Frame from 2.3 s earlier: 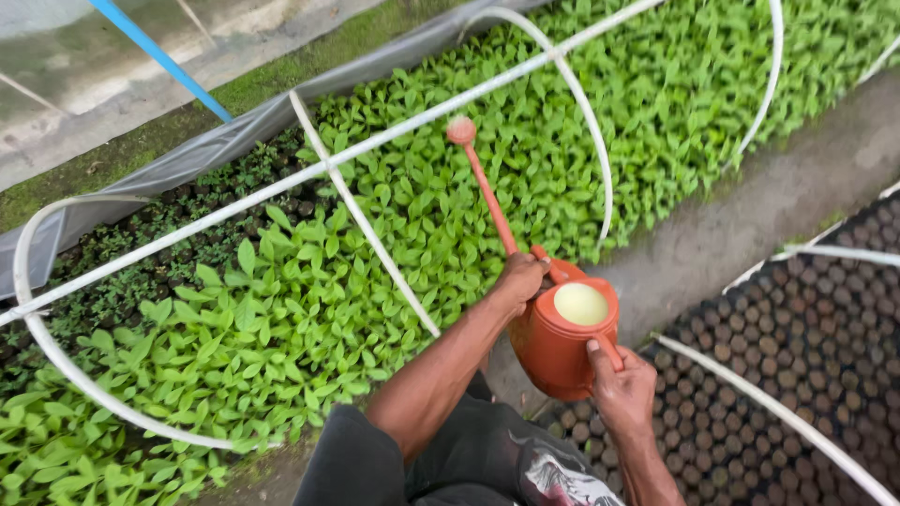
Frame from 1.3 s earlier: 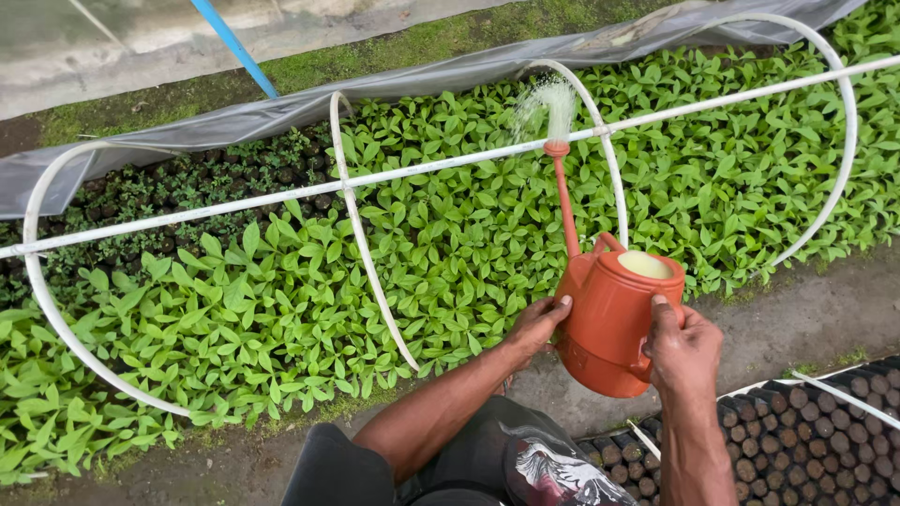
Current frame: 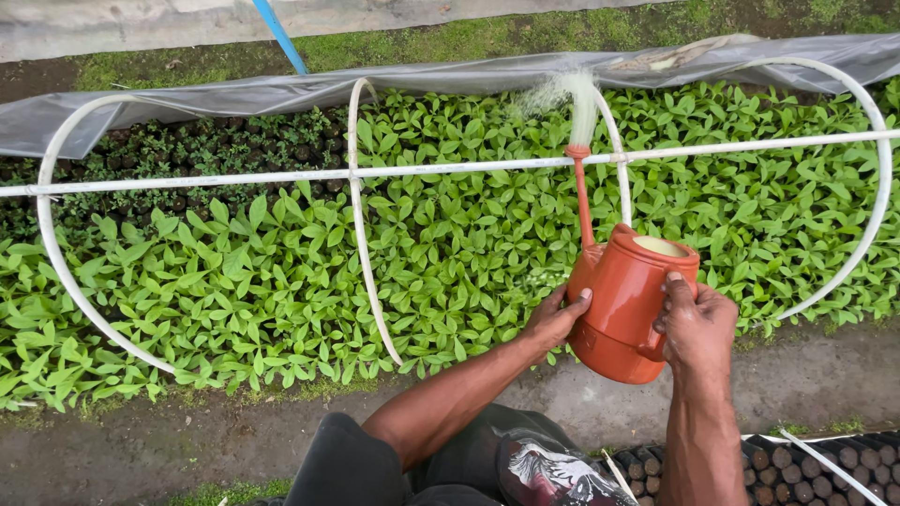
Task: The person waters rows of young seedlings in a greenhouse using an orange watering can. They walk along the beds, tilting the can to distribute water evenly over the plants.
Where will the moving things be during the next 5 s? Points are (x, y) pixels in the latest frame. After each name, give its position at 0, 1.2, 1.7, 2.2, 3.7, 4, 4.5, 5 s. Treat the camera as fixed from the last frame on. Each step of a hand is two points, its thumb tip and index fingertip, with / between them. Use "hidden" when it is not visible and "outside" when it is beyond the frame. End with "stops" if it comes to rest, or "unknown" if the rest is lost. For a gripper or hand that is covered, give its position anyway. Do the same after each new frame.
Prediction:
orange watering can: (629, 306) (566, 289) (562, 275) (564, 270) (572, 275) (592, 287) (602, 314) (583, 316)
left hand: (588, 294)/(576, 283) (527, 280)/(520, 278) (524, 269)/(515, 269) (526, 267)/(518, 268) (536, 257)/(534, 259) (556, 266)/(555, 269) (570, 288)/(567, 287) (546, 300)/(542, 296)
right hand: (672, 273)/(666, 291) (593, 251)/(590, 270) (585, 234)/(583, 253) (580, 222)/(579, 242) (604, 231)/(597, 245) (630, 245)/(619, 258) (651, 276)/(639, 286) (624, 281)/(613, 291)

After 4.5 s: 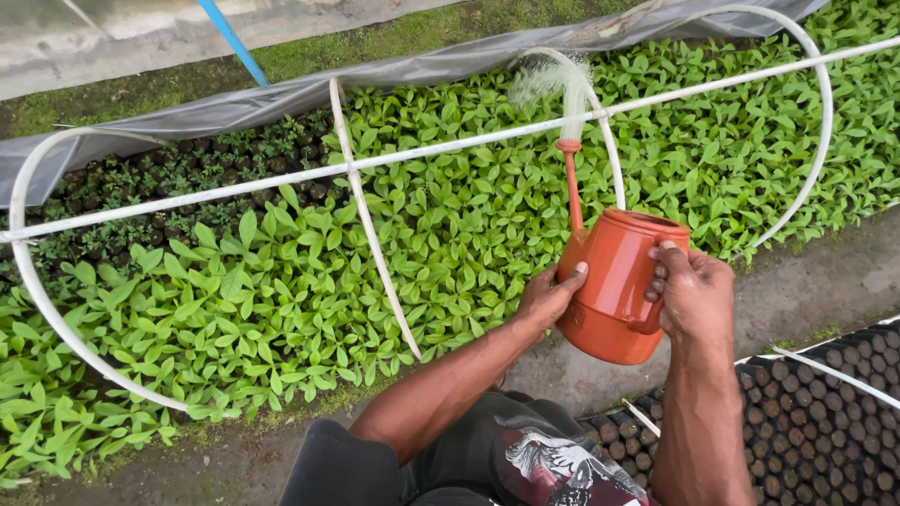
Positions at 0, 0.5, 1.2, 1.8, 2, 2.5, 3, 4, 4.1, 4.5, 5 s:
orange watering can: (620, 287) (603, 291) (605, 290) (606, 286) (603, 286) (613, 281) (623, 293) (636, 335) (631, 336) (606, 339) (568, 353)
left hand: (584, 267)/(577, 266) (563, 282)/(554, 280) (565, 290)/(556, 285) (567, 290)/(548, 283) (565, 292)/(543, 287) (574, 283)/(556, 275) (583, 287)/(571, 277) (600, 326)/(584, 312) (596, 327)/(580, 311) (572, 336)/(555, 324) (533, 356)/(513, 343)
right hand: (665, 242)/(655, 253) (642, 251)/(632, 262) (634, 244)/(628, 258) (631, 242)/(627, 256) (626, 241)/(624, 260) (640, 232)/(638, 251) (664, 243)/(653, 259) (682, 296)/(669, 301) (676, 298)/(662, 301) (642, 302)/(631, 306) (587, 315)/(580, 326)

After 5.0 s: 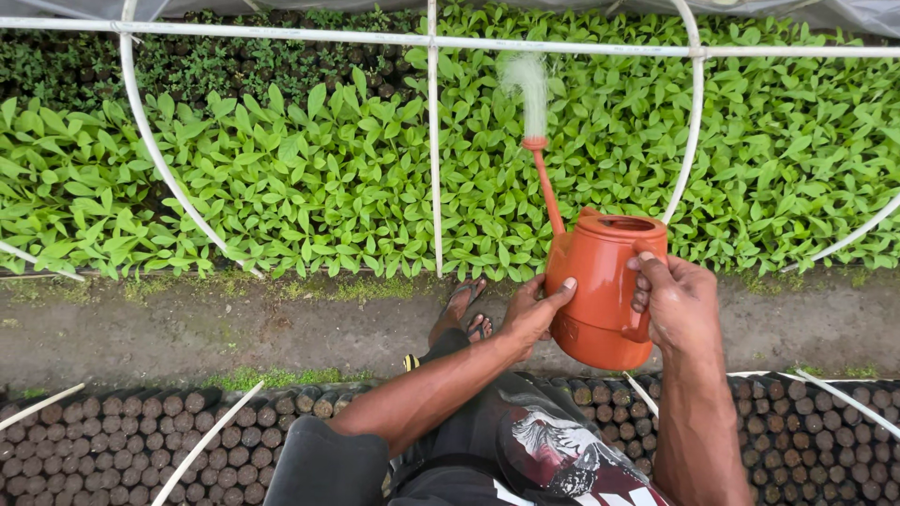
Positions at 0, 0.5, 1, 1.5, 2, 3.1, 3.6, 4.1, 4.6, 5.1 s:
orange watering can: (609, 290) (569, 293) (558, 303) (565, 306) (567, 305) (583, 334) (585, 332) (585, 338) (581, 347) (580, 357)
left hand: (572, 283)/(555, 274) (535, 295)/(521, 284) (528, 305)/(510, 292) (536, 301)/(529, 290) (544, 292)/(542, 287) (564, 318)/(561, 310) (563, 324)/(554, 313) (564, 339)/(546, 324) (551, 357)/(540, 351) (548, 361)/(550, 352)
right hand: (644, 252)/(632, 262) (594, 264)/(586, 276) (583, 281)/(575, 291) (595, 284)/(585, 295) (601, 287)/(590, 295) (625, 319)/(613, 325) (624, 313)/(613, 324) (619, 318)/(611, 330) (608, 335)/(602, 352) (604, 348)/(598, 368)

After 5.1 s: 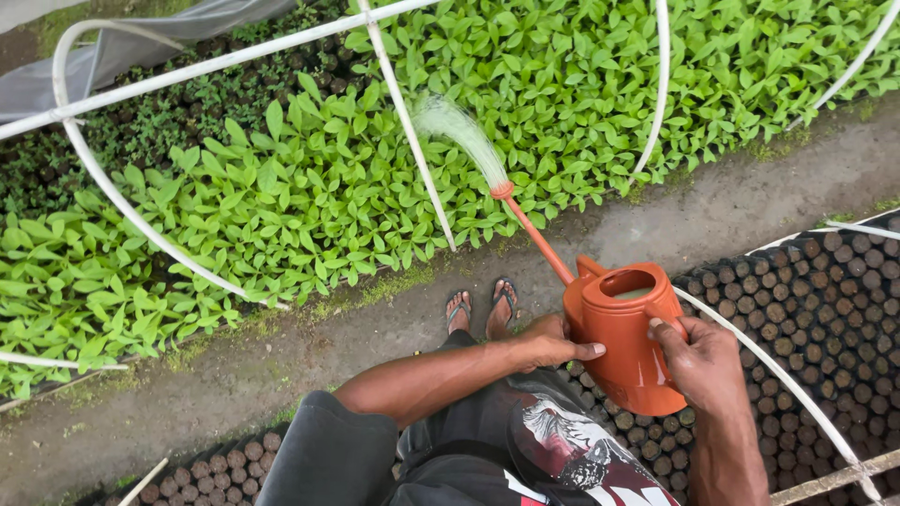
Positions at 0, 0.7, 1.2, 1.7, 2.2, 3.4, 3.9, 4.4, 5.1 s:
orange watering can: (633, 337) (649, 352) (659, 367) (620, 370) (600, 359) (593, 369) (593, 356) (607, 350) (619, 350)
left hand: (601, 351)/(598, 337) (622, 356)/(614, 337) (633, 364)/(616, 339) (597, 368)/(598, 342) (574, 363)/(579, 337) (561, 376)/(573, 357) (569, 362)/(584, 342) (586, 350)/(591, 332) (600, 352)/(603, 328)
right hand: (656, 325)/(657, 347) (687, 341)/(676, 351) (698, 357)/(687, 364) (661, 363)/(652, 372) (639, 351)/(632, 357) (626, 366)/(618, 375) (632, 351)/(625, 357) (651, 342)/(643, 353) (663, 339)/(655, 349)

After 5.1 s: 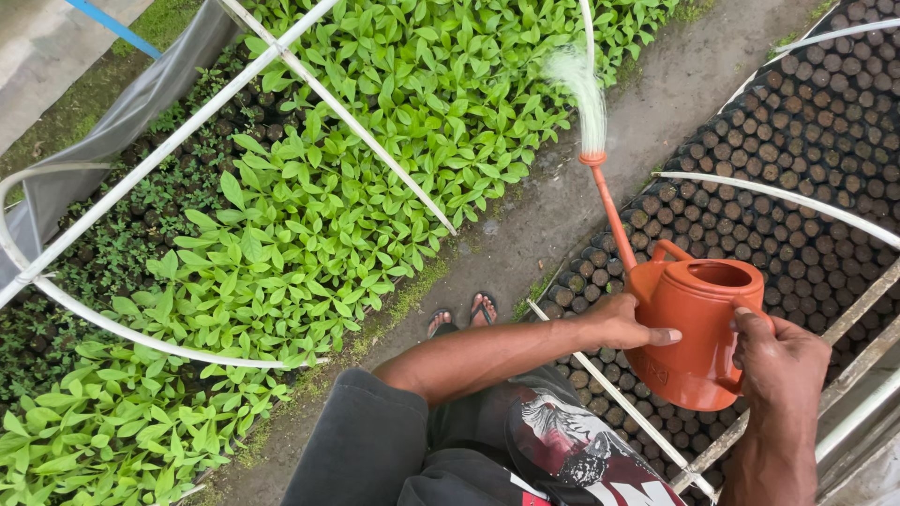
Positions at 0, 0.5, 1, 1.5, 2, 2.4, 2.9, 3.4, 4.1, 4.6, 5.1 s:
orange watering can: (696, 332) (681, 337) (660, 360) (636, 383) (642, 411) (654, 420) (660, 392) (681, 348) (720, 307) (719, 314) (682, 340)
left hand: (679, 341)/(661, 307) (664, 347)/(653, 308) (642, 375)/(628, 339) (619, 403)/(616, 363) (621, 437)/(608, 408) (631, 444)/(618, 411) (642, 409)/(642, 381) (669, 361)/(658, 323) (719, 325)/(716, 277) (713, 340)/(694, 302) (677, 368)/(652, 330)
right hand: (742, 310)/(736, 321) (725, 315)/(720, 323) (708, 344)/(703, 350) (682, 367)/(675, 377) (685, 404)/(677, 409) (698, 407)/(692, 413) (704, 373)/(695, 381) (730, 324)/(722, 335) (787, 276)/(775, 288) (779, 287)/(768, 299) (731, 310)/(725, 323)

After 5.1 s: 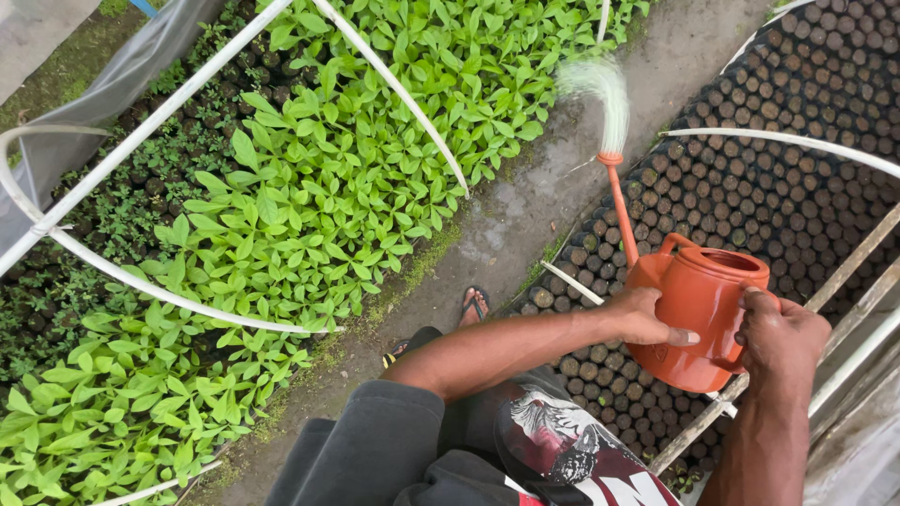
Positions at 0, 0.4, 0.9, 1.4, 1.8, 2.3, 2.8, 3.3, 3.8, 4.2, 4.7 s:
orange watering can: (699, 318) (683, 336) (660, 365) (632, 396) (624, 421) (644, 414) (640, 337) (619, 261) (545, 181) (483, 138) (444, 112)
left hand: (694, 344)/(666, 309) (677, 364)/(660, 329) (659, 390)/(649, 354) (628, 419)/(622, 374) (612, 444)/(590, 404) (631, 432)/(605, 402) (627, 361)/(597, 336) (615, 303)/(591, 276) (571, 234)/(522, 210) (510, 217)/(464, 200) (473, 192)/(431, 193)
right hand: (751, 288)/(744, 300) (737, 309)/(729, 320) (715, 344)/(707, 352) (682, 375)/(676, 384) (667, 397)/(663, 404) (679, 385)/(673, 386) (661, 303)/(656, 308) (640, 214)/(637, 216) (560, 114)/(558, 124) (481, 76)/(490, 91) (428, 54)/(439, 58)

